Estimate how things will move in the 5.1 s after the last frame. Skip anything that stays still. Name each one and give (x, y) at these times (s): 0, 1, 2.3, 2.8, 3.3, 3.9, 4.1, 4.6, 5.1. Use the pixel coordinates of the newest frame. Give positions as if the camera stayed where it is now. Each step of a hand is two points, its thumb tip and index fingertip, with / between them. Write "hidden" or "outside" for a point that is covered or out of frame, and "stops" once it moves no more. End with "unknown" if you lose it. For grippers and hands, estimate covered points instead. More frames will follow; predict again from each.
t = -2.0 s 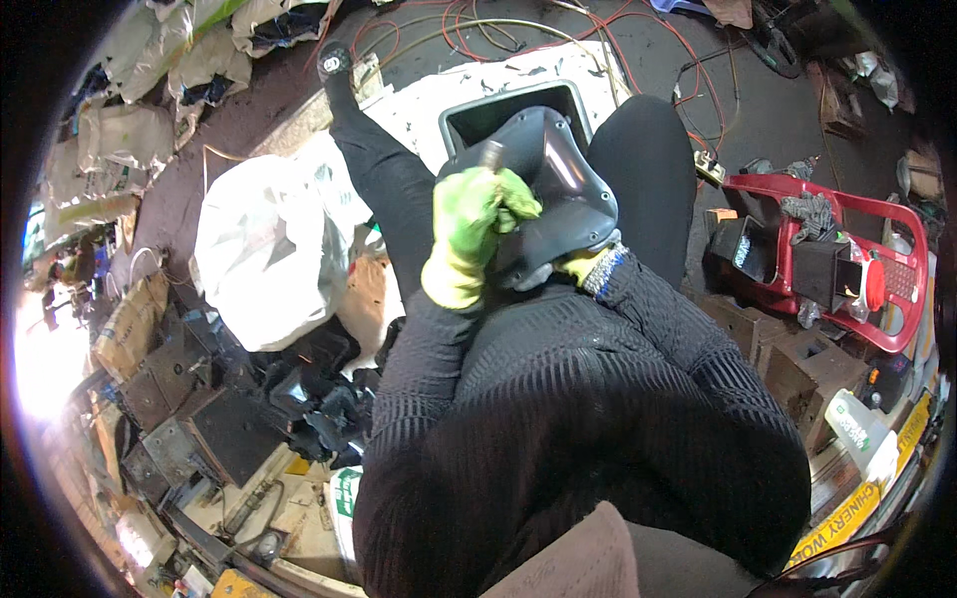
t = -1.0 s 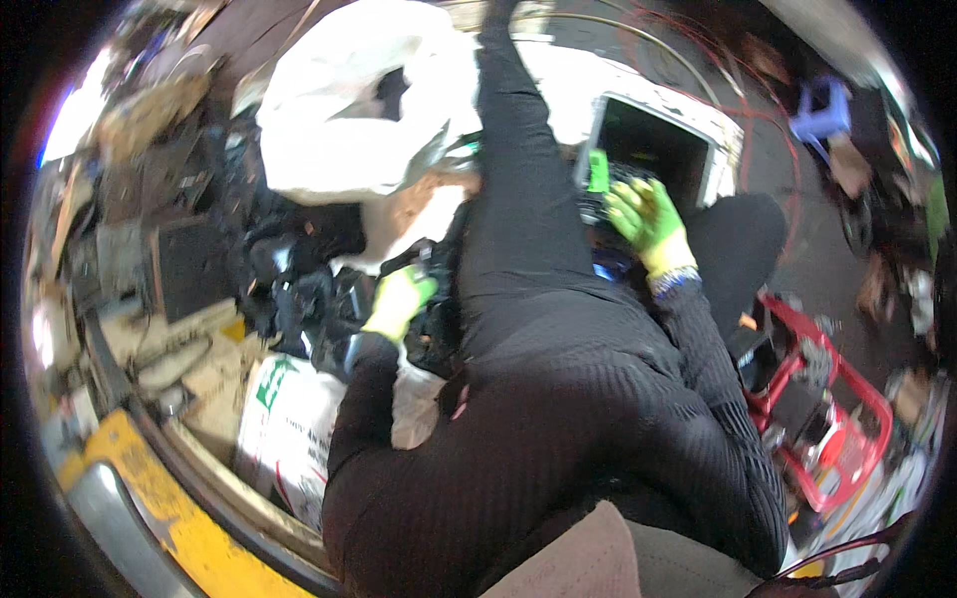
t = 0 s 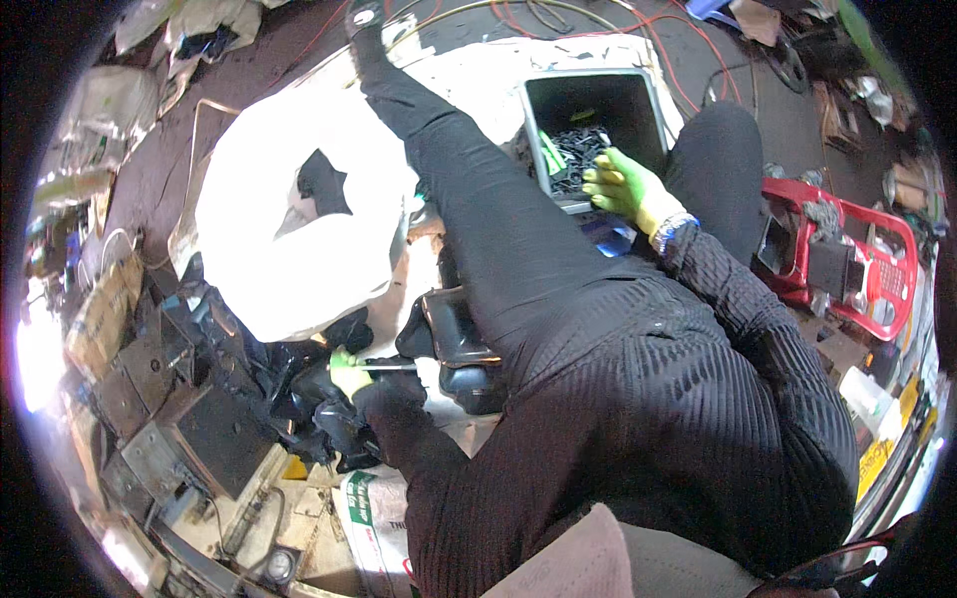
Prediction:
bent metal hand tool: (377, 366) (569, 184) (617, 181) (636, 182) (617, 151) (713, 120) (748, 112) (737, 133) (761, 148)
black plastic speaker horn: hidden (637, 174) (626, 140) (620, 145) (631, 147) (672, 160) (675, 161) (658, 178) (677, 201)
left hand: (331, 349)/(336, 341) (603, 196)/(578, 162) (591, 222)/(582, 202) (602, 211)/(603, 182) (641, 186)/(631, 163) (723, 107)/(719, 110) (731, 113)/(731, 124) (739, 126)/(734, 134) (760, 170)/(754, 179)
right hand: (609, 150)/(594, 163) (692, 159)/(669, 151) (643, 151)/(622, 133) (632, 162)/(612, 142) (652, 160)/(632, 137) (673, 164)/(655, 134) (674, 160)/(656, 131) (679, 165)/(662, 135) (681, 174)/(665, 143)

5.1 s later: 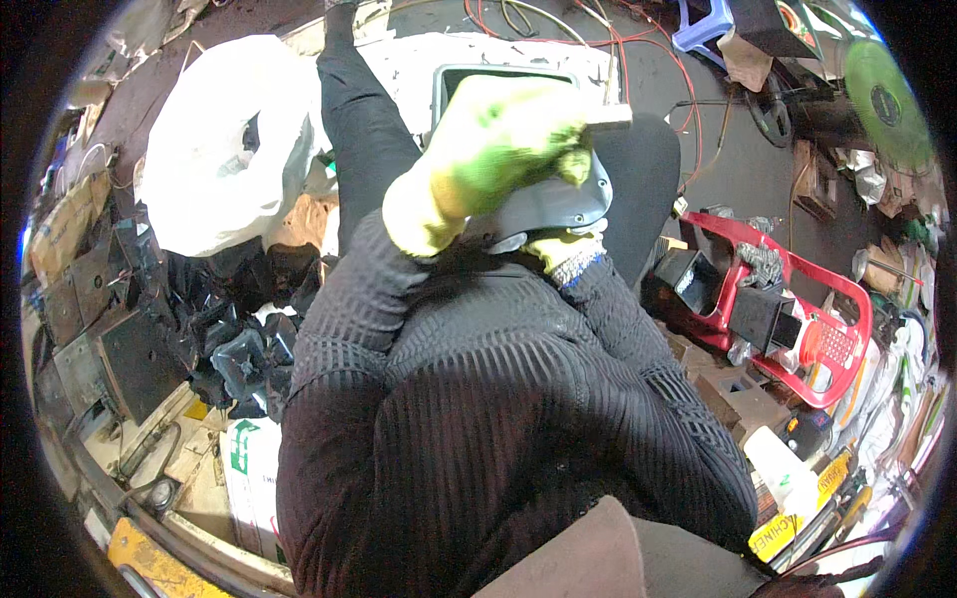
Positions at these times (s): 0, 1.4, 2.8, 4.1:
bent metal hand tool: (603, 118) (553, 157) (324, 208) hidden
black plastic speaker horn: (538, 191) (510, 180) (325, 177) (332, 305)
left hand: (587, 138)/(597, 158) (535, 185)/(552, 186) (345, 242)/(324, 213) (301, 381)/(305, 385)
right hand: (543, 161)/(539, 131) (523, 168)/(516, 141) (447, 138)/(407, 177) (474, 119)/(449, 144)

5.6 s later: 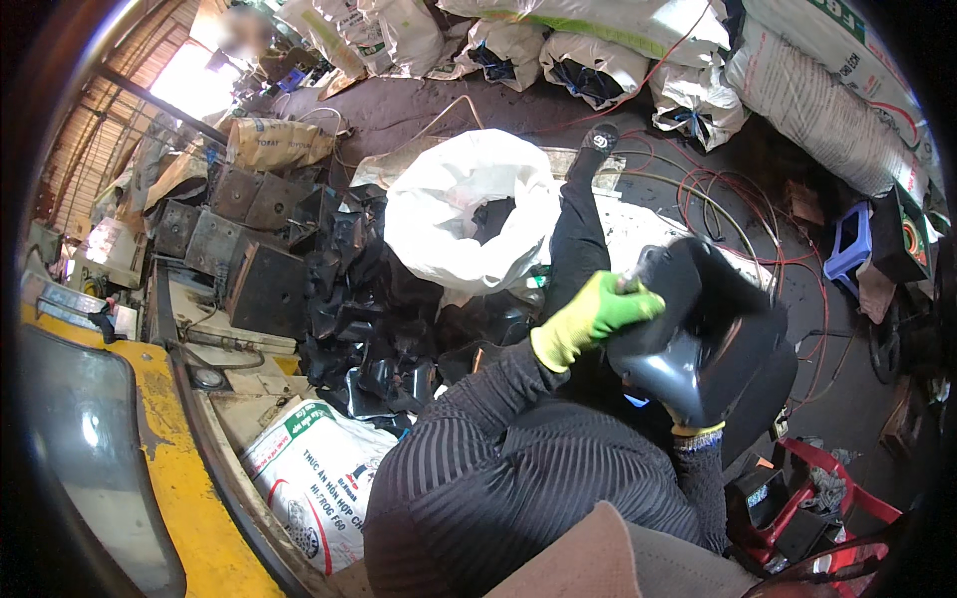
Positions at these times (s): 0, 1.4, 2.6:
bent metal hand tool: (628, 283) (680, 341) (651, 300)
left hand: (657, 305)/(655, 309) (638, 340)/(661, 323) (622, 316)/(627, 309)
right hand: (705, 336)/(682, 318) (659, 371)/(665, 349) (679, 353)/(685, 329)

